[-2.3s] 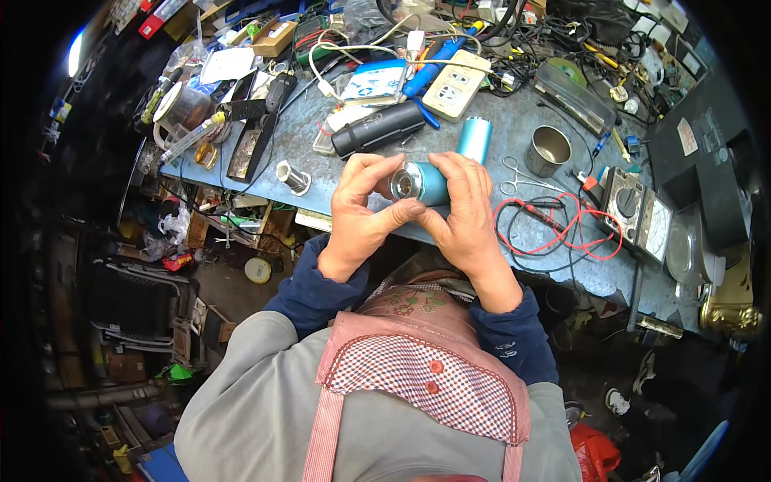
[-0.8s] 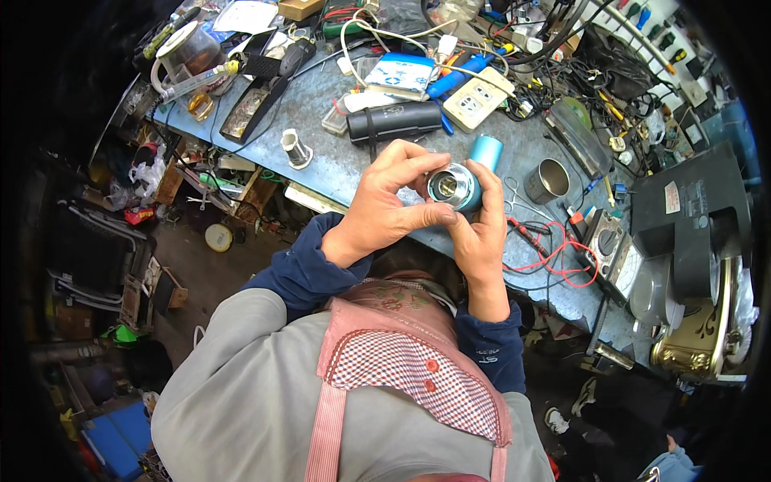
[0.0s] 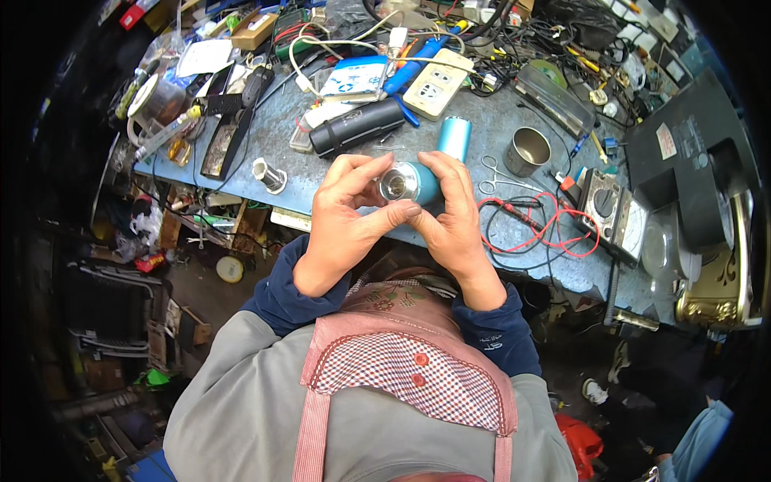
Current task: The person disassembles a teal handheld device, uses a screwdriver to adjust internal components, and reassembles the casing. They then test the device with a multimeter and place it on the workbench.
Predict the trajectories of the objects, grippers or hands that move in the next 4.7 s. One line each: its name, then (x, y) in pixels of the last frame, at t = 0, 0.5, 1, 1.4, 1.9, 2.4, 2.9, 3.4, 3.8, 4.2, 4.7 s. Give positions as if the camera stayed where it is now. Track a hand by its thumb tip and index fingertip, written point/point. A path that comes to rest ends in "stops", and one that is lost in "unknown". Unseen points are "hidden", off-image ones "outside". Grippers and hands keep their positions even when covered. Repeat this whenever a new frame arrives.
teal massage gun: (420, 181) (415, 181) (422, 182) (450, 187) (475, 198) (479, 209) (484, 191) (445, 148) (430, 182) (468, 185) (458, 174)
left hand: (412, 210)/(393, 158) (402, 210)/(384, 155) (415, 212)/(400, 156) (459, 224)/(451, 162) (490, 240)/(484, 173) (495, 225)/(486, 168) (493, 225)/(495, 160) (444, 124)/(442, 81) (422, 188)/(432, 130) (474, 223)/(486, 170) (461, 224)/(478, 171)
right hand: (398, 210)/(423, 157) (395, 209)/(420, 156) (401, 210)/(426, 157) (466, 221)/(468, 164) (507, 212)/(494, 185) (510, 220)/(496, 192) (526, 194)/(507, 171) (498, 132)/(468, 103) (458, 173)/(448, 154) (529, 171)/(533, 152) (518, 182)/(515, 176)

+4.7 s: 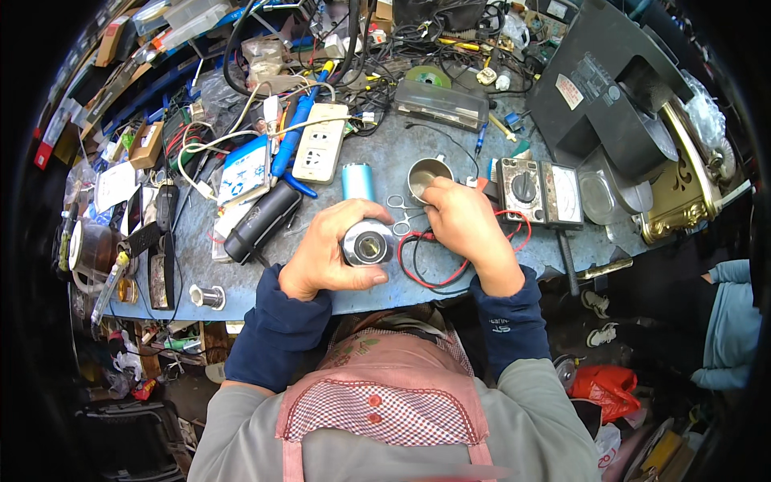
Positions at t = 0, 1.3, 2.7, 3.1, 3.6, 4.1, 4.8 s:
teal massage gun: (364, 235) (379, 235) (383, 227) (382, 226) (290, 195) (377, 195) (387, 202)
black ball massage head: hidden (478, 79) (433, 243) (432, 224) (220, 137) (336, 110) (368, 131)
left hand: (385, 283)/(384, 221) (393, 283)/(395, 224) (396, 259)/(400, 206) (400, 258)/(400, 204) (229, 185)/(295, 154) (362, 191)/(381, 156) (383, 210)/(389, 178)
right hand: (432, 206)/(427, 200) (496, 98)/(473, 78) (421, 270)/(438, 219) (657, 345)/(684, 204) (414, 233)/(424, 206) (377, 261)/(402, 209) (380, 267)/(402, 218)

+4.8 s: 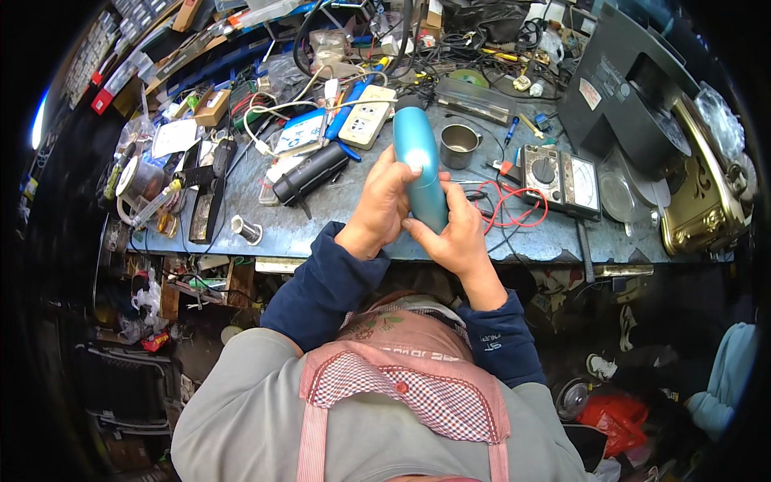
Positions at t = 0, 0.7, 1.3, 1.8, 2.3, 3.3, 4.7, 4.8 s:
teal massage gun: (419, 163) (386, 108) (366, 94) (355, 98) (346, 101) (349, 101) (389, 81) (389, 81)
black ball massage head: (408, 102) (374, 77) (406, 70) (388, 74) (375, 77) (372, 74) (376, 24) (377, 23)
thin black charging cable: (482, 127) (482, 127) (482, 127) (464, 113) (449, 102) (391, 113) (420, 153) (419, 153)
left hand: (414, 164)/(423, 145) (356, 87)/(390, 86) (340, 86)/(386, 84) (321, 94)/(375, 92) (314, 100)/(357, 88) (315, 98)/(357, 84) (390, 87)/(380, 58) (392, 87)/(379, 57)
right hand: (407, 222)/(432, 180) (464, 182)/(453, 190) (452, 191)/(450, 196) (460, 113)/(463, 113) (464, 116)/(456, 110) (394, 121)/(398, 113) (425, 105)/(427, 107) (425, 105)/(427, 107)

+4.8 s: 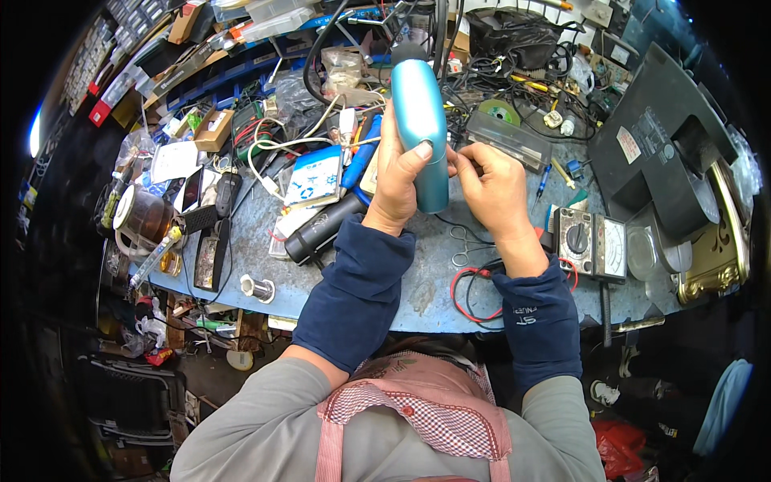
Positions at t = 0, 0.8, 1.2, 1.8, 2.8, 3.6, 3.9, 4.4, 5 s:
teal massage gun: (422, 130) (382, 128) (355, 119) (424, 132) (425, 134) (416, 136) (415, 135) (416, 135) (415, 144)
black ball massage head: (410, 54) (376, 52) (349, 55) (407, 52) (407, 62) (401, 72) (396, 69) (394, 70) (412, 84)
thin black charging cable: (455, 225) (447, 221) (431, 202) (466, 236) (462, 234) stops
left hand: (429, 145)/(408, 93) (370, 131)/(375, 104) (334, 114)/(369, 105) (436, 154)/(414, 92) (426, 136)/(418, 95) (403, 126)/(414, 112) (391, 116)/(411, 110) (400, 117)/(413, 110) (382, 114)/(420, 121)
right hand: (459, 157)/(461, 158) (447, 163)/(456, 167) (355, 389)/(368, 387) (618, 364)/(612, 361) (548, 290)/(550, 287) stops

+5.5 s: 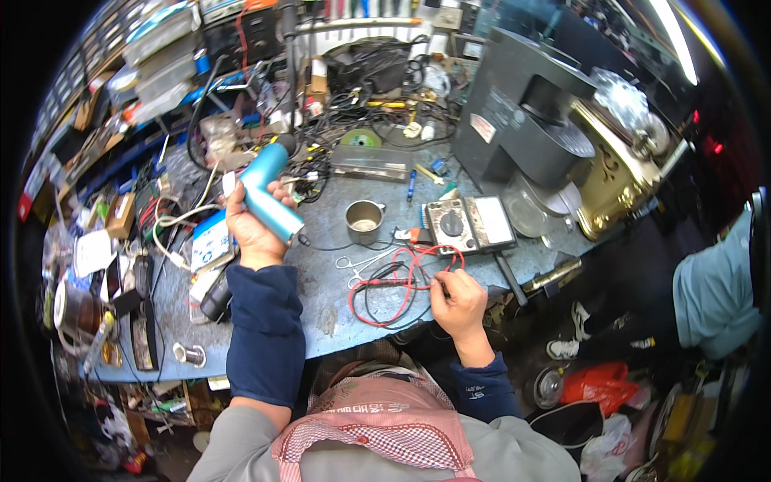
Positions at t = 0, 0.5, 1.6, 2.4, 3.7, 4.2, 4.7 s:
teal massage gun: (261, 193) (280, 189) (329, 203) (315, 202) (322, 223) stops
black ball massage head: (287, 143) (325, 123) (365, 144) (317, 146) (320, 162) stops
thin black charging cable: (331, 248) (332, 271) (362, 282) hidden hidden hidden hidden
analog multimeter: (470, 224) (470, 224) (470, 224) (470, 224) (463, 202) stops
red and black utility knife: (413, 235) (413, 235) (413, 235) (413, 235) (413, 235) (454, 255) (449, 323)
left hand: (236, 184)/(273, 176) (251, 192)/(294, 172) (314, 206)/(348, 191) (325, 199)/(318, 185) (385, 293)/(367, 283) (378, 282)/(372, 268) (419, 311)/(413, 301)
right hand: (436, 280)/(438, 279) (433, 281)/(437, 282) (348, 307)/(365, 303) (468, 296)/(471, 290) (445, 253)/(433, 235) (468, 265)/(466, 250) (451, 314)/(438, 307)

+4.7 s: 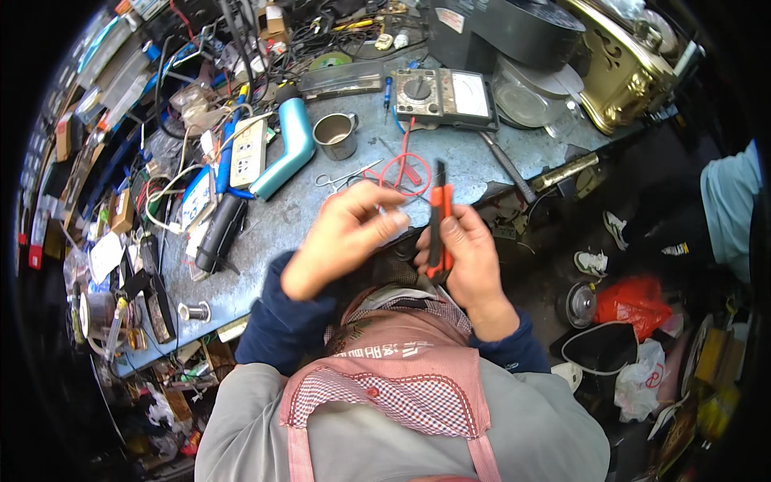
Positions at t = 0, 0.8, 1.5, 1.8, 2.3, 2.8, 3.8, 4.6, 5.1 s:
red and black test leads: (405, 176) (405, 176) (378, 208) (379, 203) (397, 201) (353, 214) (395, 200) (335, 191) (335, 191)
red and black utility knife: (440, 227) (266, 221) (238, 232) stops
steel forceps: (347, 178) (347, 178) (354, 180) (343, 176) (245, 239) (305, 232) (476, 264) (346, 247) hidden
small red-handled tool: (373, 194) (373, 194) (373, 194) (373, 194) (373, 194) (373, 194) hidden (382, 273) hidden
left hand: (404, 217)/(399, 207) (254, 185)/(236, 166) (345, 188)/(342, 177) (337, 185)/(334, 170) (239, 199)/(257, 199) (329, 203)/(347, 210) (409, 261)/(416, 229) (369, 247)/(381, 263) (293, 179)/(297, 184)
right hand: (446, 217)/(432, 212) (425, 211)/(418, 205) (410, 172)/(414, 152) (416, 172)/(424, 162) (492, 175)/(490, 162) (380, 244)/(374, 227) (481, 270)/(468, 266) (377, 308)/(362, 286) (360, 89)/(357, 74)

